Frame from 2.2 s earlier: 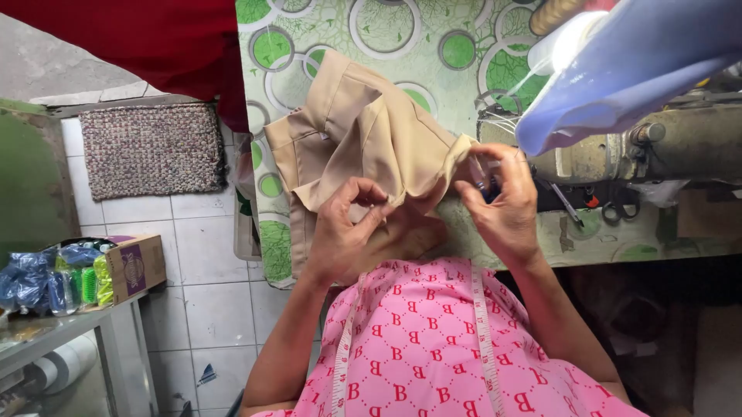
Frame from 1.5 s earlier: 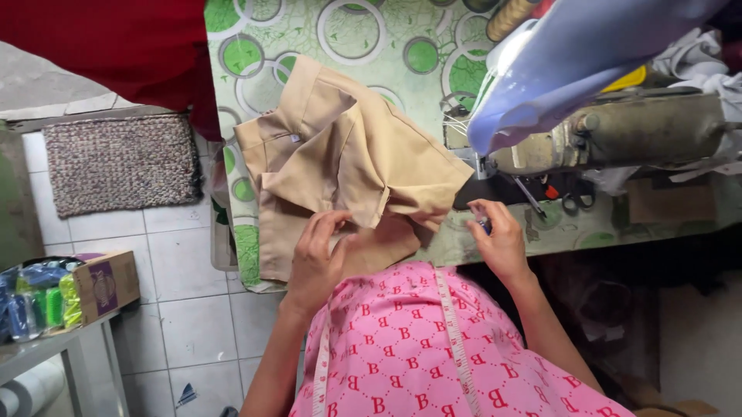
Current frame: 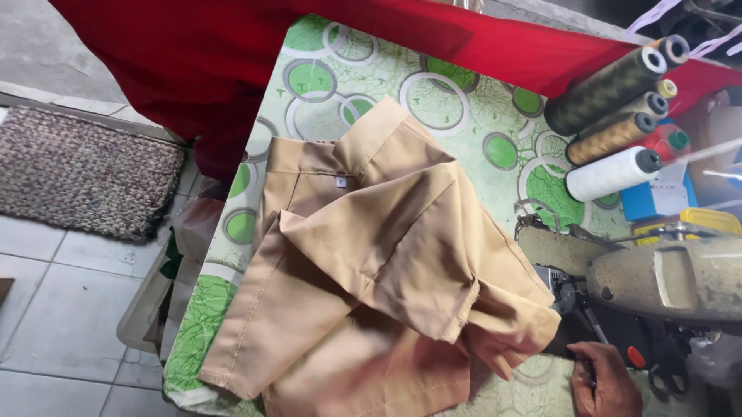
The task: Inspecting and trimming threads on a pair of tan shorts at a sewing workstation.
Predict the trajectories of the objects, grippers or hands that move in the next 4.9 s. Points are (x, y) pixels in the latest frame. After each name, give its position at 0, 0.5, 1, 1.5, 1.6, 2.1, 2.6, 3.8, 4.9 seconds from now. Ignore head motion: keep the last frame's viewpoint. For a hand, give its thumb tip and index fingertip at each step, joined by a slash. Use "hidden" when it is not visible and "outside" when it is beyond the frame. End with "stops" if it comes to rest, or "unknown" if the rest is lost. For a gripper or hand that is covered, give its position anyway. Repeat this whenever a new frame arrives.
tan shorts: (377, 266) (377, 266) (377, 266) (377, 266) (377, 266) (377, 266) (371, 272) (437, 385) (419, 358)
blue thread snips: (586, 368) (567, 354) (543, 356) (545, 362) (542, 362) (542, 368) (532, 363) (603, 395) (487, 356)
left hand: (416, 292)/(415, 299) (396, 240)/(392, 251) unknown
right hand: (583, 369)/(571, 345) (568, 361)/(561, 336) (546, 360)/(544, 339) (549, 368)/(549, 352) (543, 368)/(546, 351) (545, 371)/(548, 358) (538, 364)/(539, 355) (593, 387)/(586, 393) (483, 359)/(476, 341)

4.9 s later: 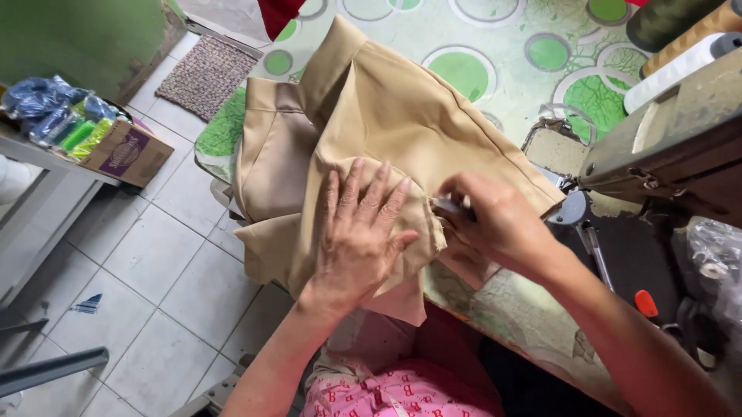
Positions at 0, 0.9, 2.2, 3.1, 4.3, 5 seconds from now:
tan shorts: (377, 168) (389, 169) (379, 171) (375, 181) (388, 174) (385, 180)
blue thread snips: (453, 208) hidden (489, 191) (451, 234) (462, 228) (457, 243)
left hand: (425, 234)/(408, 180) (424, 241)/(402, 231) (412, 260)/(417, 250) (405, 263)/(410, 251) (402, 240)/(409, 225) (428, 252)/(411, 227)
right hand: (449, 213)/(445, 189) (437, 271)/(424, 251) (462, 197)/(464, 198) (431, 264)/(435, 225) (436, 243)/(434, 223) (437, 253)/(441, 237)

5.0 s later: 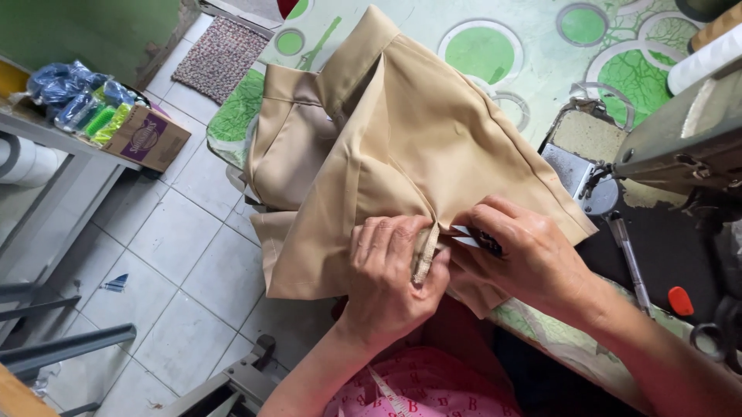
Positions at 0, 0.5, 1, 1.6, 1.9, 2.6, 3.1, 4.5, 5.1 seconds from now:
tan shorts: (400, 171) (404, 164) (402, 165) (403, 162) (404, 163) (406, 166) (408, 168) (402, 167) (378, 238)
blue thread snips: (477, 237) (444, 241) (445, 232) (449, 228) (451, 229) hidden hidden (523, 197) (489, 121)
left hand: (445, 249)/(428, 222) (423, 232)/(425, 230) (427, 224)/(427, 228) (432, 225)/(432, 227) (434, 225)/(434, 227) (433, 229)/(438, 226) (435, 230)/(438, 228) (360, 199)/(390, 193) (340, 126)/(372, 127)
right hand: (455, 248)/(459, 231) (443, 263)/(442, 242) (447, 242)/(445, 232) (455, 238)/(450, 230) (453, 238)/(450, 228) (436, 253)/(456, 223) (428, 250)/(463, 247) (505, 195)/(503, 177) (473, 125)/(474, 98)

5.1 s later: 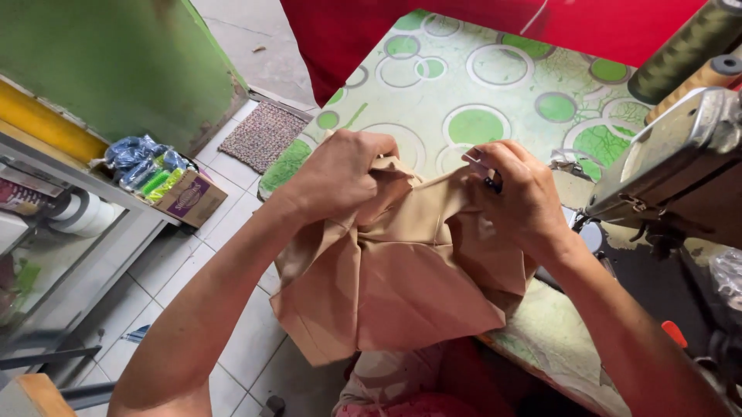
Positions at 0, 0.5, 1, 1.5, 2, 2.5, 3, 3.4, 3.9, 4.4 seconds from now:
tan shorts: (400, 261) (398, 246) (410, 246) (403, 235) (387, 222) (345, 234) (295, 275) (274, 313) (228, 305) (230, 305)
blue thread snips: (485, 173) (468, 184) (473, 193) (508, 183) (498, 201) (510, 200) (518, 200) stops
left hand: (374, 172)/(397, 174) (399, 199)/(409, 189) (434, 187)/(426, 192) (413, 164)/(425, 155) (486, 274)/(433, 199) (290, 243)/(299, 218) (265, 299)/(257, 254) (205, 318)/(201, 282) (222, 343)/(199, 304) (171, 313)/(191, 272)
right hand: (473, 176)/(472, 156) (439, 217)/(438, 196) (441, 218)/(446, 209) (486, 202)/(489, 194) (478, 221)/(494, 226) (517, 181)/(516, 187) (326, 391)/(298, 336) (323, 350)/(324, 333) (214, 316)/(209, 308) (198, 342)/(211, 324)

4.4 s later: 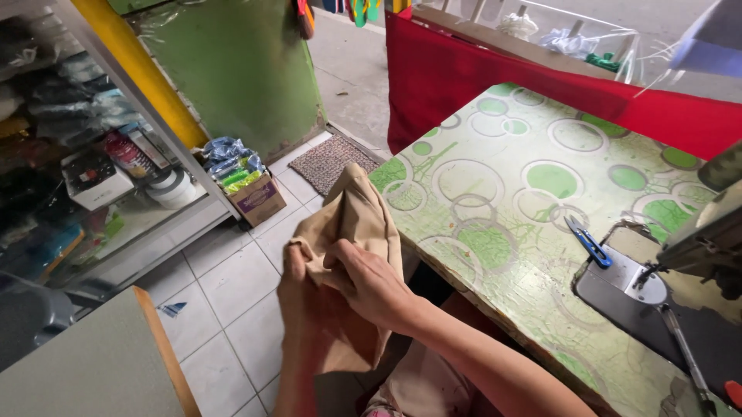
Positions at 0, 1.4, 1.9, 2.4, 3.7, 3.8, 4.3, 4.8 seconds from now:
tan shorts: (351, 255) (501, 401) (491, 398) (492, 402) (450, 416) (447, 414) outside outside
left hand: (311, 247)/(329, 223) (486, 347)/(492, 353) outside (469, 410)/(474, 412) (453, 408)/outside (466, 411)/(490, 405) outside (496, 414)/(493, 414)
right hand: (322, 276)/(334, 266) outside/(537, 378) outside outside outside outside/(483, 406) (496, 397)/(479, 350) outside/(489, 356)

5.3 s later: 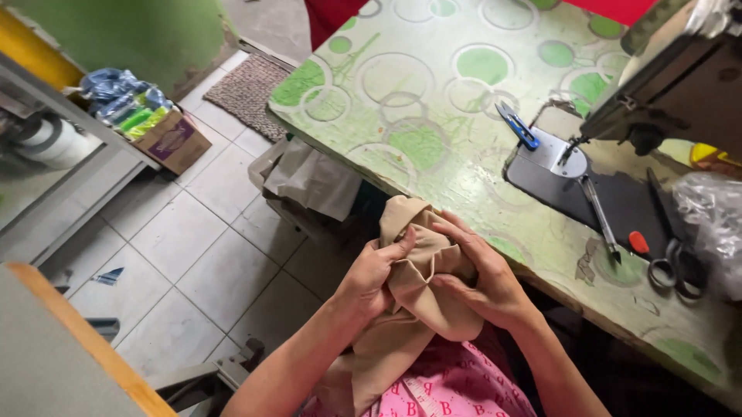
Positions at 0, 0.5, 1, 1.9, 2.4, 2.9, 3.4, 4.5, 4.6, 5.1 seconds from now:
tan shorts: (408, 295) (422, 291) (419, 282) (409, 288) (415, 287) (418, 292) (417, 288) (418, 297) stops
left hand: (423, 222)/(425, 236) (430, 246)/(433, 241) (428, 250)/(418, 246) (443, 266)/(449, 267) (443, 273)/(452, 276) (444, 278)/(454, 272) (444, 274)/(449, 270) (453, 286)/(446, 293) (452, 287)/(437, 296) (454, 282)/(452, 286)
right hand: (429, 282)/(433, 222) (468, 282)/(468, 275) (485, 285)/(477, 262) (458, 263)/(459, 257) (468, 266)/(465, 257) (483, 258)/(481, 256) (465, 267)/(465, 260) (460, 282)/(470, 277) (468, 282)/(469, 277) (466, 287)/(473, 276)

